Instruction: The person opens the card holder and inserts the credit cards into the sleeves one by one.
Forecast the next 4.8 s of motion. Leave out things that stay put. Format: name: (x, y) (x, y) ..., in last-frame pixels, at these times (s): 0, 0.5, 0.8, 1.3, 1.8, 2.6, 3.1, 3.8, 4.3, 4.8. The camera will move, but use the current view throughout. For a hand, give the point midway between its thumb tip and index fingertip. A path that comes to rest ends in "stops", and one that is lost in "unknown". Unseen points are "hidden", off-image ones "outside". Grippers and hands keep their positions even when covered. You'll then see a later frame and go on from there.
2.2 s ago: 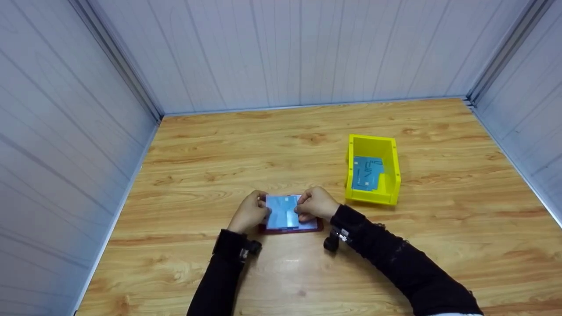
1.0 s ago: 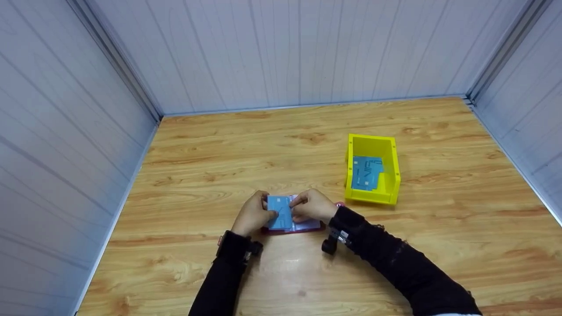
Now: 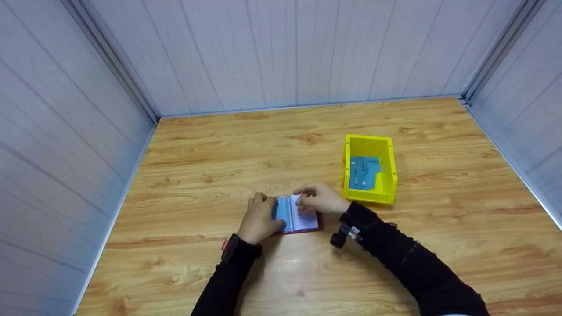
blue VIP card: (369, 173) (369, 173) (369, 173) (363, 181) (361, 177) (357, 170) (362, 171) (367, 154) (340, 152) (308, 185)
right hand: (295, 196) (335, 154) (355, 145) (355, 159) (358, 175) (354, 167) (363, 163) (368, 145) (344, 148) (314, 180)

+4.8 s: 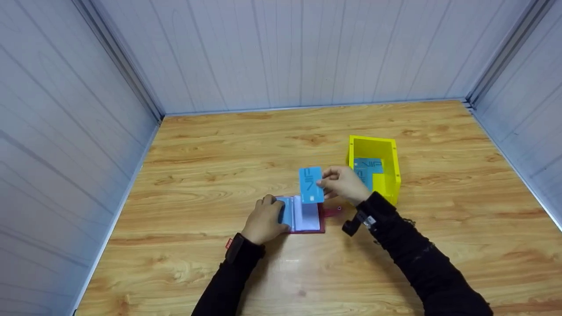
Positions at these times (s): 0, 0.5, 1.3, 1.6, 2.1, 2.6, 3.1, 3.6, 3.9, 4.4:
blue VIP card: (311, 185) (306, 198) (305, 204) (305, 205) (305, 204) (304, 204) (291, 199) (286, 205) stops
left hand: (284, 215) (284, 214) (286, 213) (290, 197) (293, 196) (291, 196) (278, 189) (274, 195) stops
right hand: (316, 181) (310, 194) (309, 199) (309, 200) (309, 200) (308, 200) (312, 197) (315, 204) stops

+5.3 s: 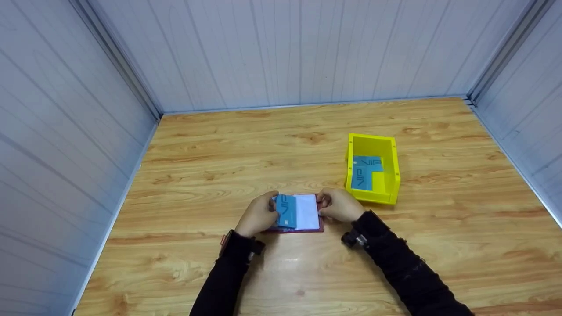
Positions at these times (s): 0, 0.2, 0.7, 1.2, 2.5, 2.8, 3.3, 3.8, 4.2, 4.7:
blue VIP card: (285, 211) (286, 212) (289, 212) (297, 212) (303, 212) stops
left hand: (274, 201) (274, 202) (278, 202) (285, 203) (293, 202) (290, 202) (280, 211) stops
right hand: (316, 207) (316, 207) (316, 207) (315, 207) (316, 207) (316, 207) (316, 207) (314, 203) (326, 176) (355, 149)

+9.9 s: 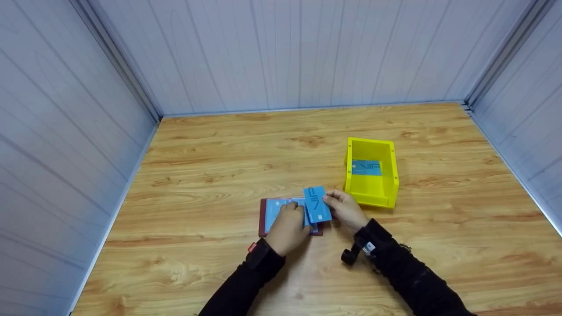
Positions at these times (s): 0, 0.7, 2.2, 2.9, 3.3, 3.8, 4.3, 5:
blue VIP card: (302, 212) hidden (283, 213) hidden hidden hidden hidden hidden
blue VIP card: (317, 205) (317, 204) (316, 204) (302, 211) (300, 212) (295, 212) (292, 213) (282, 215)
left hand: (304, 216) (310, 220) (280, 204) (264, 205) stops
right hand: (319, 195) (319, 196) (319, 195) (306, 202) (304, 203) (299, 204) (296, 205) (289, 207)

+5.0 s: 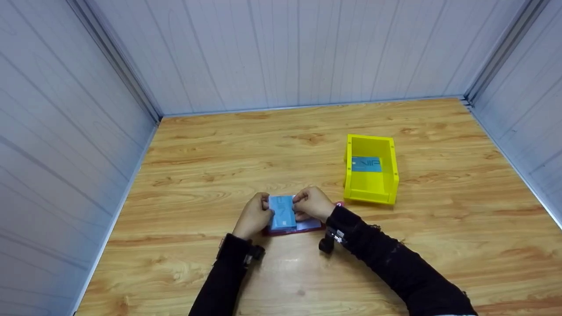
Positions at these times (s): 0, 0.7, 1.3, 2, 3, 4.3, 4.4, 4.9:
blue VIP card: (366, 164) (366, 164) (366, 164) (366, 164) (366, 164) (355, 166) stops
left hand: (267, 202) (268, 202) (268, 202) (283, 210) stops
right hand: (289, 205) (289, 207) (299, 198) (326, 166) (356, 150) (360, 165) stops

